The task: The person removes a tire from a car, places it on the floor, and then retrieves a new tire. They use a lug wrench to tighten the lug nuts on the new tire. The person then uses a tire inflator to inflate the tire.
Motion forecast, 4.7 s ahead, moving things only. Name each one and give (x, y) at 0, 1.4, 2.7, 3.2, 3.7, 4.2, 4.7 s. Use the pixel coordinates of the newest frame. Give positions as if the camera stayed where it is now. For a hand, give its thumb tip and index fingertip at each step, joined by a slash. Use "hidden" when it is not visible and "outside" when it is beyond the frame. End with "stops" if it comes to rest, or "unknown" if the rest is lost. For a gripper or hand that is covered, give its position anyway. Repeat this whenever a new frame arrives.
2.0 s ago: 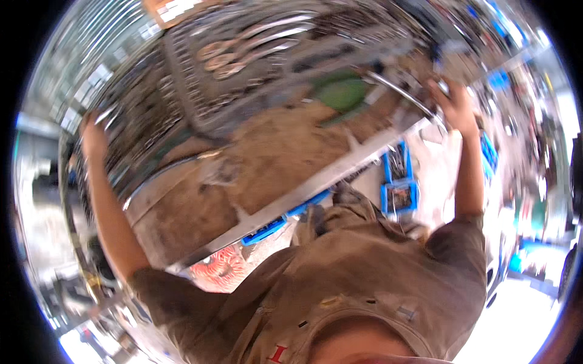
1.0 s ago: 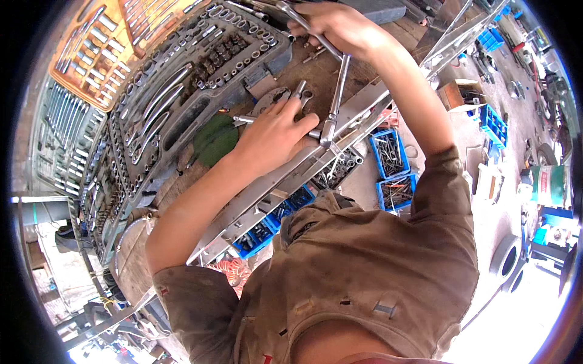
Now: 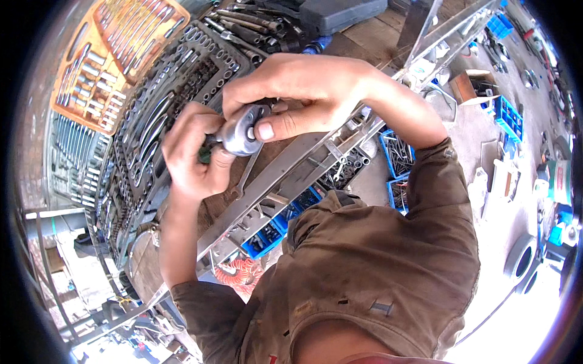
blue-handled torque wrench: (269, 96) (376, 123) (347, 145) (351, 143) (372, 148) (363, 156) (360, 143)
green-handled pliers: (230, 147) (230, 147) (264, 110) (90, 142) (95, 122) (91, 137) (109, 147)
left hand: (240, 135)/(221, 124) (248, 85)/(245, 67) (267, 121)/(252, 120) (87, 129)/(86, 137) (97, 112)/(92, 124) (90, 119)/(84, 143) (135, 144)/(130, 134)
right hand: (258, 146)/(240, 129) (368, 47)/(349, 53) (343, 90)/(312, 101) (367, 103)/(337, 95) (375, 133)/(351, 116) (362, 141)/(339, 116) (318, 127)/(327, 105)

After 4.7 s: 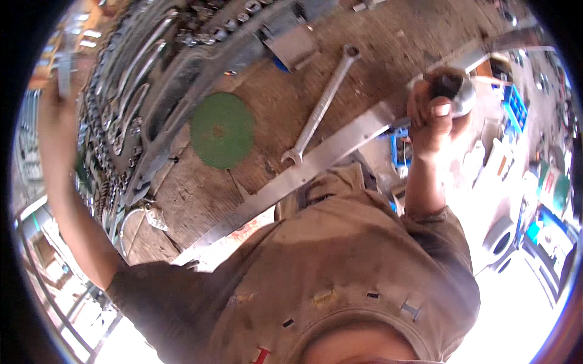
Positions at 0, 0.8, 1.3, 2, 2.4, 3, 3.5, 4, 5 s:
blue-handled torque wrench: (437, 114) (429, 118) (431, 146) (426, 159) (394, 147) (554, 109) outside hidden hidden
green-handled pliers: (67, 114) (266, 108) hidden hidden hidden (102, 33) (463, 174) (518, 93) hidden
left hand: (108, 97)/(100, 81) (277, 104)/(252, 88) unknown
right hand: (437, 97)/(429, 65) (415, 104)/(420, 93) (406, 148)/(417, 115) (412, 164)/(418, 126) (390, 147)/(404, 109) unknown

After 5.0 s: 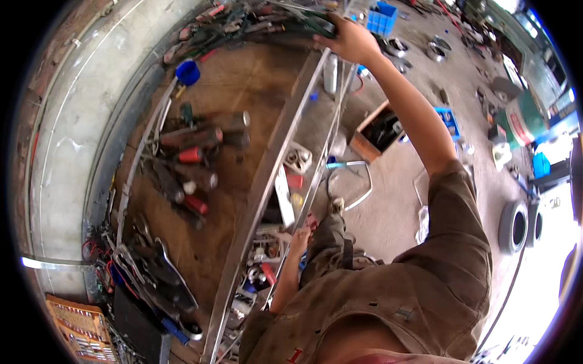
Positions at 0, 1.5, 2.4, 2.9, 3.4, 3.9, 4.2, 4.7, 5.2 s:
left hand: (309, 229)/(312, 234) (446, 158)/(436, 163) (487, 289)/(477, 287) outside/(450, 361) outside outside outside outside outside
right hand: (317, 39)/(330, 18) (407, 285)/(401, 286) (431, 298)/(430, 292) outside outside outside outside outside outside

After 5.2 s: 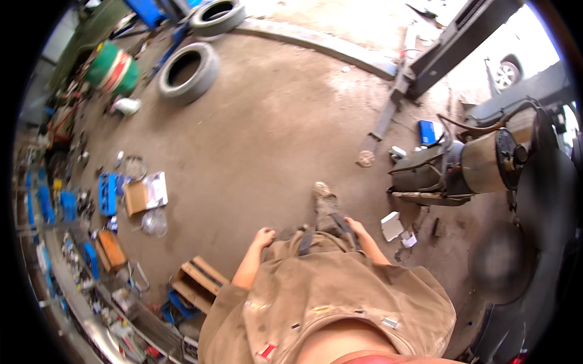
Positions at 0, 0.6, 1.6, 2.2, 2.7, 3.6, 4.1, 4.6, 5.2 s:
digital tire inflator gun: hidden hidden hidden (103, 244) (107, 242) (74, 269) (80, 257) (102, 242) (226, 306)
left hand: (274, 230)/(272, 229) (238, 249)/(240, 246) (145, 259)/(149, 261) (134, 272)/(137, 274) (109, 246)/(109, 246) (78, 273)/(76, 266) (79, 262)/(81, 260) (97, 245)/(101, 240) (221, 305)/(219, 302)
right hand: (344, 218)/(345, 222) (252, 158)/(256, 161) (135, 212)/(146, 215) (110, 227)/(115, 222) (92, 236)/(95, 236) (83, 250)/(88, 250) (88, 248)/(88, 242) (174, 317)/(170, 314) (244, 352)/(246, 352)

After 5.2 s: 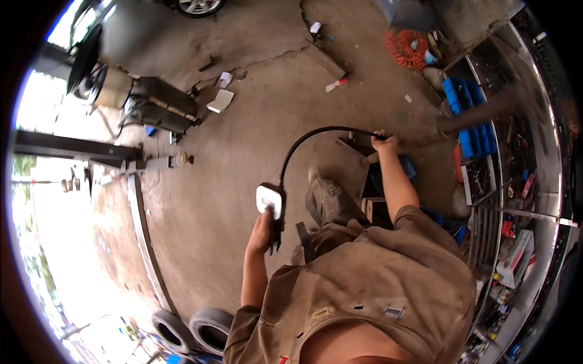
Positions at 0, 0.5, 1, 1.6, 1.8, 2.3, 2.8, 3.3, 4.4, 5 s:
digital tire inflator gun: (270, 202) (273, 20) outside outside outside outside outside outside outside outside
left hand: (266, 209)/(281, 212) (268, 21)/(275, 29) outside outside outside outside outside outside outside outside
right hand: (392, 135)/(385, 134) (385, 67)/(382, 60) outside outside outside outside outside outside outside outside

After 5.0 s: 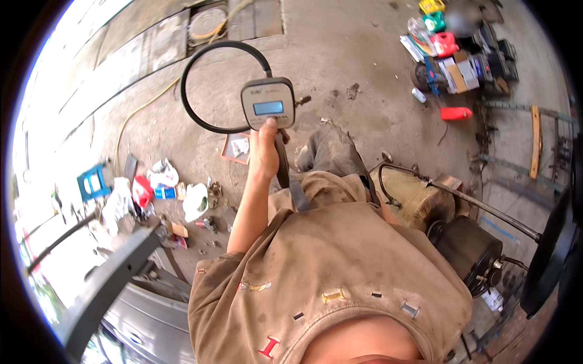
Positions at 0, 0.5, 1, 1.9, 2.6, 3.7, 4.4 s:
digital tire inflator gun: (269, 106) (259, 28) (272, 20) outside outside (368, 191) (352, 323)
yellow air hose: (164, 91) (164, 91) (164, 91) outside outside (220, 171) (246, 316)
left hand: (264, 119)/(283, 124) (259, 25)/(261, 41) (275, 15)/(278, 28) outside outside (406, 186)/(341, 207) (363, 331)/(347, 320)
right hand: (373, 191)/(368, 201) (363, 63)/(356, 68) outside/(376, 3) outside outside (295, 120)/(294, 127) (297, 297)/(299, 297)

